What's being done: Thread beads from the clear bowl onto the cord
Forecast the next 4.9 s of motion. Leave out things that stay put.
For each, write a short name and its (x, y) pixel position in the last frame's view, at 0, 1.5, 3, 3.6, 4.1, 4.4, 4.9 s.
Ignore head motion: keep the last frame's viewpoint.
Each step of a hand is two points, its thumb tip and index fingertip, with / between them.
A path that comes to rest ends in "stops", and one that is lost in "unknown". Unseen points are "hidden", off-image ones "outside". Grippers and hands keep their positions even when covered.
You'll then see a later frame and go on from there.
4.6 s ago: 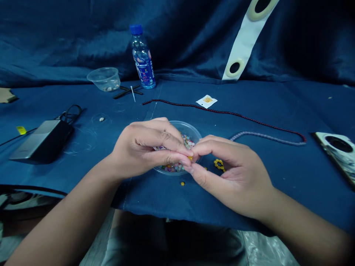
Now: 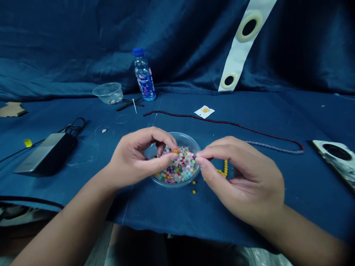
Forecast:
beaded cord: (225, 170) (222, 172) (214, 177) (205, 183) (217, 178) stops
yellow bead: (176, 151) (178, 152) (183, 169) (201, 199) stops
left hand: (176, 159)/(175, 152) (179, 160)/(177, 152) (185, 175)/(178, 171) (186, 164)/(180, 162) (175, 165)/(178, 164) unknown
right hand: (203, 158)/(197, 164) (201, 160)/(194, 166) (182, 184)/(180, 177) (190, 164)/(188, 167) (201, 153)/(199, 157) (203, 149)/(200, 154) (203, 150)/(200, 155)

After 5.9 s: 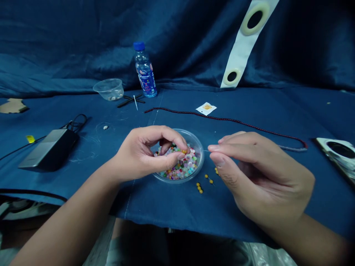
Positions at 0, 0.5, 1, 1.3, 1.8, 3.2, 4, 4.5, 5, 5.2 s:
beaded cord: (217, 171) (210, 181) (226, 161) (224, 168) (218, 172) (219, 169) (230, 161) (228, 166) (225, 169) (221, 171)
yellow bead: (184, 151) (185, 151) (185, 150) (191, 155) hidden (200, 196) stops
yellow bead: hidden hidden hidden hidden hidden hidden (177, 143) (177, 147) (177, 148) (180, 151)
left hand: (183, 157)/(184, 152) (183, 158)/(184, 152) (184, 156)/(186, 150) (187, 160)/(195, 157) (188, 159)/(185, 151) (177, 166)/(182, 168) (178, 149)/(178, 142) (181, 155)/(177, 148) (182, 155)/(178, 148) (182, 160)/(181, 151)
right hand: (212, 155)/(208, 154) (210, 158)/(207, 156) (208, 153)/(202, 155) (202, 156)/(194, 158) (191, 167)/(186, 165) (212, 145)/(209, 148) (208, 150)/(203, 153) (207, 155)/(199, 157) (203, 156)/(196, 158) (199, 157)/(192, 159)

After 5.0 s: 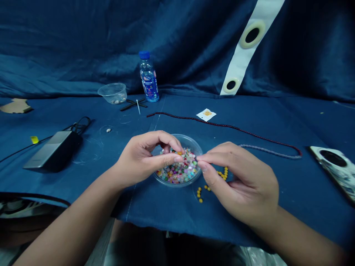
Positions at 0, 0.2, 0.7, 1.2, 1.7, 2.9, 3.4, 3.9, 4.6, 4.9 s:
beaded cord: (224, 174) (220, 176) (231, 151) (218, 178) (217, 177) (217, 180) (222, 179) (223, 180) (222, 179) (220, 177)
yellow bead: (180, 153) (182, 156) (187, 169) (188, 173) hidden (190, 192) stops
left hand: (184, 160)/(180, 154) (184, 165)/(183, 157) (191, 176)/(195, 172) (189, 181)/(193, 175) (189, 188)/(192, 181) (182, 156)/(180, 155) unknown
right hand: (203, 162)/(197, 164) (200, 163)/(193, 165) (191, 172)/(187, 180) (191, 174)/(183, 178) (187, 177)/(186, 185) (201, 160)/(201, 163) (209, 152)/(208, 158) (208, 150)/(207, 156) (208, 149)/(206, 155) (210, 147)/(208, 153)

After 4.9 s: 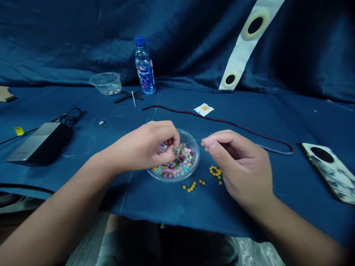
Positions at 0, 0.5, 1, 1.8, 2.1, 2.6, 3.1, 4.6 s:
beaded cord: (215, 171) (211, 170) (210, 169) (206, 169) stops
yellow bead: hidden (171, 146) (173, 146) (174, 148) (174, 147) (175, 146) (175, 147) (185, 166)
left hand: (168, 149)/(174, 150) (171, 149)/(175, 146) (178, 154)/(175, 147) (178, 156)/(176, 148) (179, 156)/(175, 147) (178, 155)/(175, 147) (179, 155)/(176, 147) (179, 165)/(190, 156)
right hand: (206, 142)/(204, 147) (206, 150)/(205, 151) (205, 155)/(204, 155) (201, 162)/(199, 161) (201, 161)/(198, 161) (201, 159)/(200, 160) (201, 159)/(198, 160) (185, 167)/(183, 172)

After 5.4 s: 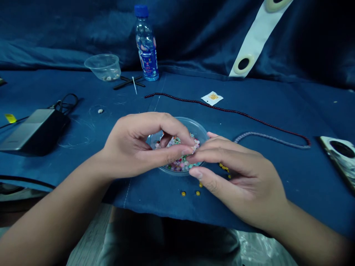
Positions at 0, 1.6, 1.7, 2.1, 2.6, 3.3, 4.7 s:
beaded cord: (224, 168) (240, 150) (241, 150) (246, 147) (233, 164) (247, 145) (242, 151)
right hand: (190, 168)/(188, 167) (213, 139)/(210, 144) (214, 138)/(211, 142) (220, 134)/(216, 139) (228, 133)/(225, 135) (226, 138)/(227, 141) (221, 143)/(221, 148)

